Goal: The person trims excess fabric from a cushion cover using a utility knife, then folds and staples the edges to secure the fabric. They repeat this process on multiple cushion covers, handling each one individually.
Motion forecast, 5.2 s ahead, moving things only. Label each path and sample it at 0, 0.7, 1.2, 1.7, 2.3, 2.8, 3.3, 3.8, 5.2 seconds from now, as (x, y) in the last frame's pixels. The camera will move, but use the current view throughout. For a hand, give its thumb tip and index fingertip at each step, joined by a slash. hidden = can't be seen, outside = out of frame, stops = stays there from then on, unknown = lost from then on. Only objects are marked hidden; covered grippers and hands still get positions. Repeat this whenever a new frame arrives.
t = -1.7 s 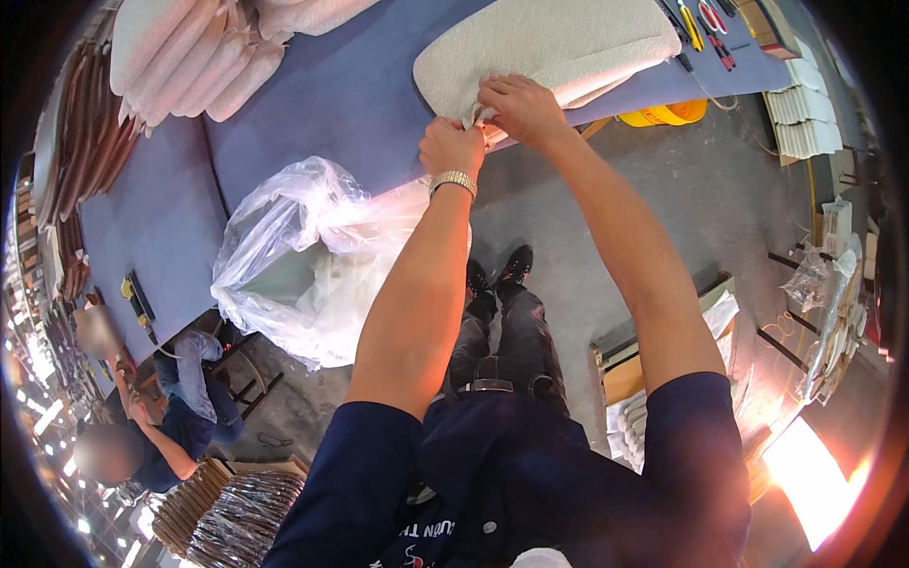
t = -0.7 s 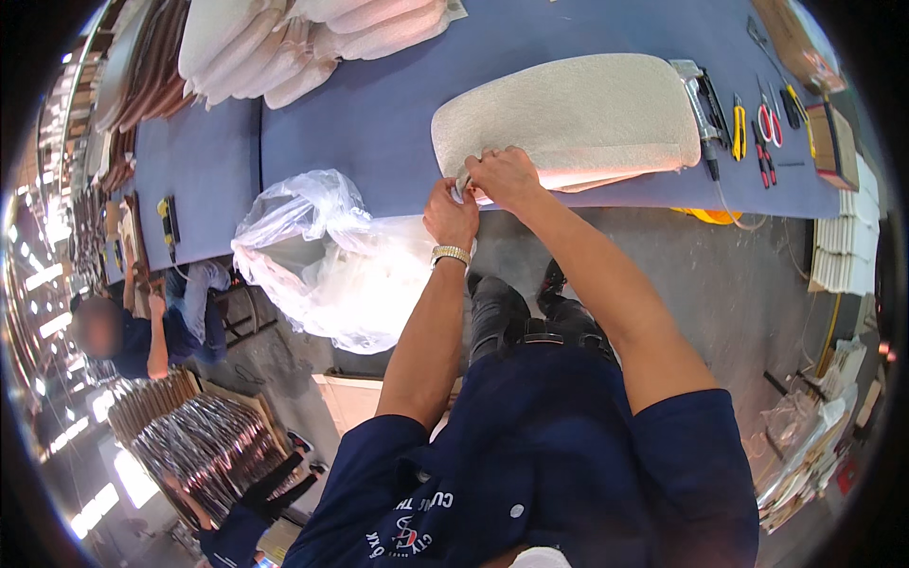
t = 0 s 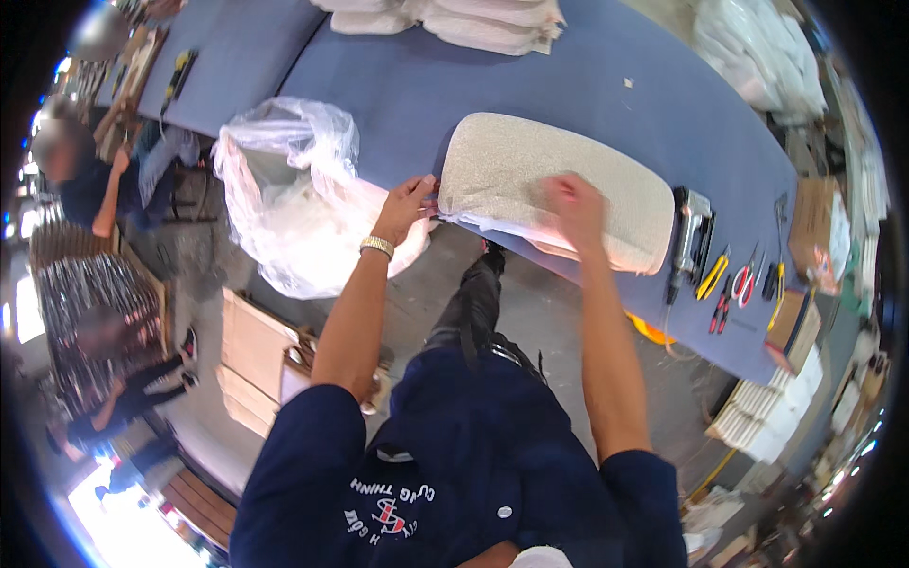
beige fabric-covered cushion: (554, 192) (602, 192) (584, 171) (560, 195) (576, 211) (575, 214) (566, 214) (540, 215) (625, 214)
left hand: (433, 179)/(441, 185) (483, 89)/(504, 108) (454, 90)/(481, 103) (432, 127)/(442, 131) (453, 149)/(441, 139) (443, 159)/(434, 154) (437, 167)/(433, 161) (444, 151)/(438, 147) (568, 107)/(569, 96)
right hand: (548, 185)/(551, 183) (713, 229)/(692, 237) (521, 124)/(501, 76) (462, 139)/(459, 135) (464, 144)/(465, 130) (457, 159)/(462, 141) (455, 161)/(457, 153) (457, 150)/(464, 140) (592, 175)/(599, 165)

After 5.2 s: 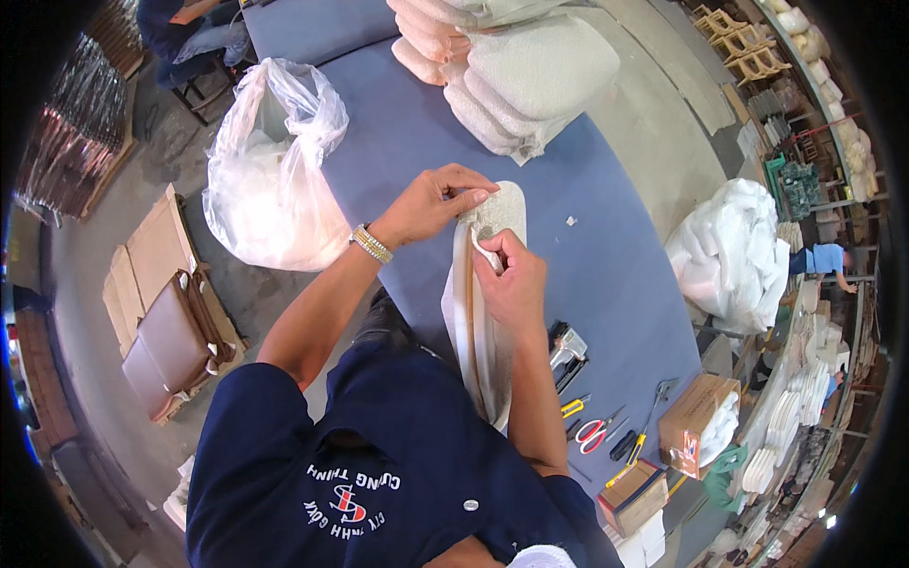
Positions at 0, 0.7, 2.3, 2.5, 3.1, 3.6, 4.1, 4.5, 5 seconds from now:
beige fabric-covered cushion: (486, 298) (471, 301) (549, 260) (549, 260) (540, 254) (539, 266) (539, 271) (542, 276) (549, 273)
left hand: (486, 194)/(495, 190) (446, 219)/(451, 206) (478, 304)/(471, 267) (475, 304)/(479, 257) (465, 299)/(475, 262) (461, 315)/(467, 270) (462, 316)/(469, 276) (462, 323)/(473, 281) (447, 331)/(457, 278)
right hand: (476, 255)/(486, 252) (450, 267)/(455, 264) (526, 270)/(522, 286) (495, 269)/(501, 297) (488, 289)/(481, 299) (482, 308)/(480, 312) (481, 317)/(479, 318) (480, 324)/(478, 326) (466, 318)/(464, 319)

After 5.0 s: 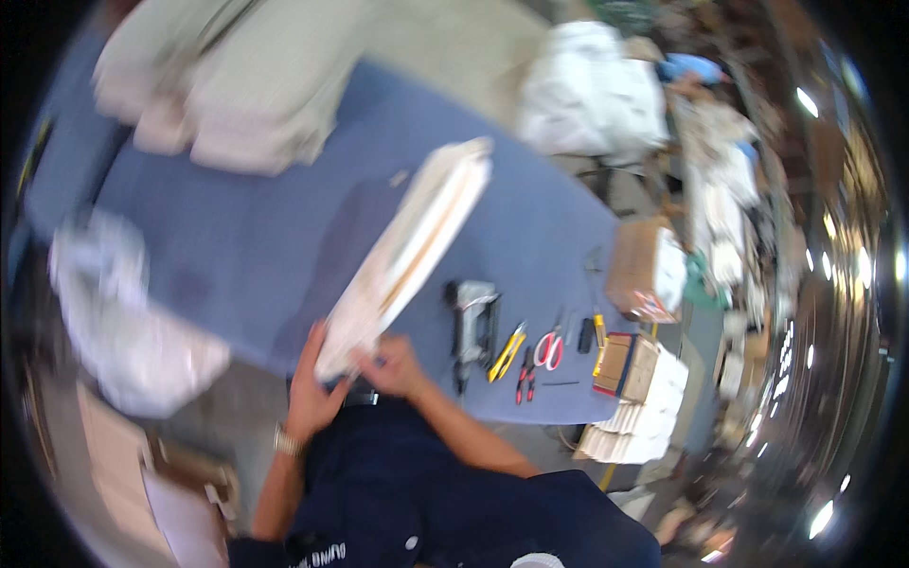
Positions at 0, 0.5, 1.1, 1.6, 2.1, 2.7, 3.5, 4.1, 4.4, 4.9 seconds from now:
beige fabric-covered cushion: (406, 256) (397, 231) (390, 259) (384, 278) (407, 295) (427, 327) (419, 325) (435, 332) (437, 339) (435, 341)
left hand: (349, 376)/(323, 324) (343, 337)/(323, 290) (340, 382)/(320, 335) (353, 267)/(359, 242) (402, 268)/(395, 265) (437, 290)/(418, 291) (442, 279)/(423, 275) (370, 354)/(362, 350) (377, 356)/(365, 356) (381, 352)/(368, 352)
right hand: (356, 355)/(357, 354) (415, 277)/(413, 268) (440, 228)/(435, 217) (423, 271)/(408, 252) (455, 291)/(446, 274) (479, 326)/(473, 310) (405, 355)/(400, 345) (399, 374)/(382, 367) (399, 398)/(378, 384) (393, 418)/(370, 401)

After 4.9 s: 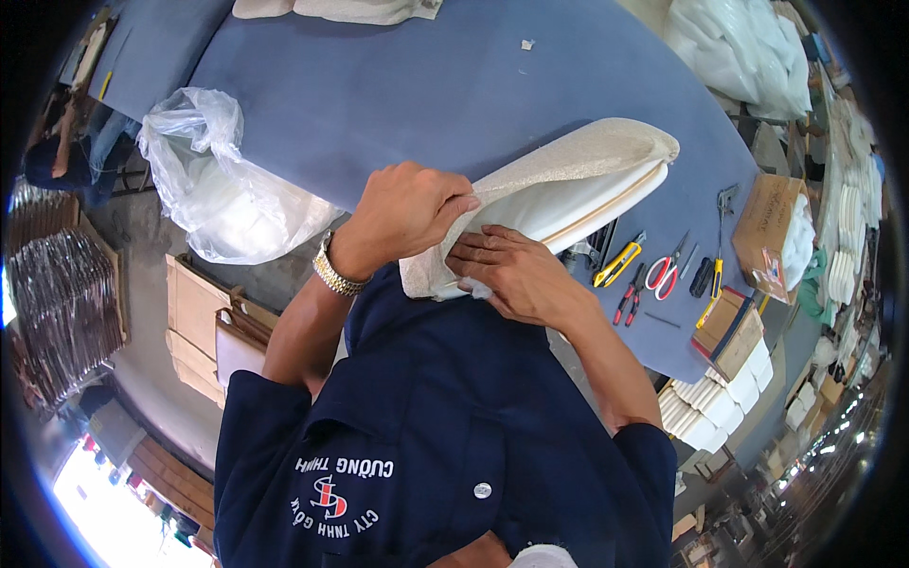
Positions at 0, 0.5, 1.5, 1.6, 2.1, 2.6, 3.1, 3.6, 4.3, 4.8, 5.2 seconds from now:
beige fabric-covered cushion: (540, 203) (538, 205) (536, 213) (535, 206) (534, 207) (558, 198) (538, 154) (503, 124) (480, 115) (461, 41) (431, 123)
left hand: (473, 200)/(460, 201) (488, 213)/(474, 213) (481, 206)/(471, 207) (486, 205)/(478, 206) (491, 212)/(479, 212) (511, 198)/(519, 154) (497, 195)/(516, 132) (446, 170)/(440, 116) (439, 118)/(408, 106) (395, 160)/(387, 148) (399, 190)/(400, 168)
right hand: (473, 287)/(451, 260) (499, 200)/(499, 188) (550, 229)/(558, 222) (549, 234)/(555, 220) (471, 306)/(468, 290) (460, 271)/(461, 260) (591, 303)/(578, 288) (714, 270)/(710, 269) (534, 177)/(547, 167) (553, 61)/(553, 52) (399, 164)/(395, 138)

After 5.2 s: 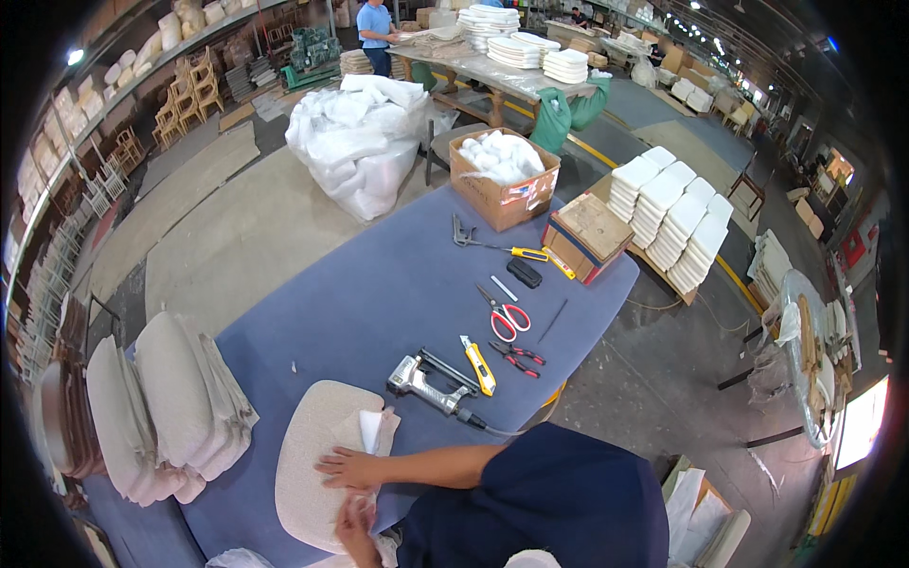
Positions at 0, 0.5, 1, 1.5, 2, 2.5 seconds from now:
beige fabric-covered cushion: (330, 461) (330, 462) (340, 456) (344, 460) (357, 460) (352, 469)
left hand: (356, 506)/(348, 496) (317, 527)/(311, 530) (330, 535)/(322, 528) (296, 509)/(295, 507) (305, 507)/(309, 504) (328, 525)/(344, 526)
right hand: (350, 494)/(331, 486) (377, 460)/(372, 444) (324, 480)/(312, 457) (365, 407)/(373, 384) (391, 503)/(396, 505) (390, 517)/(402, 532)

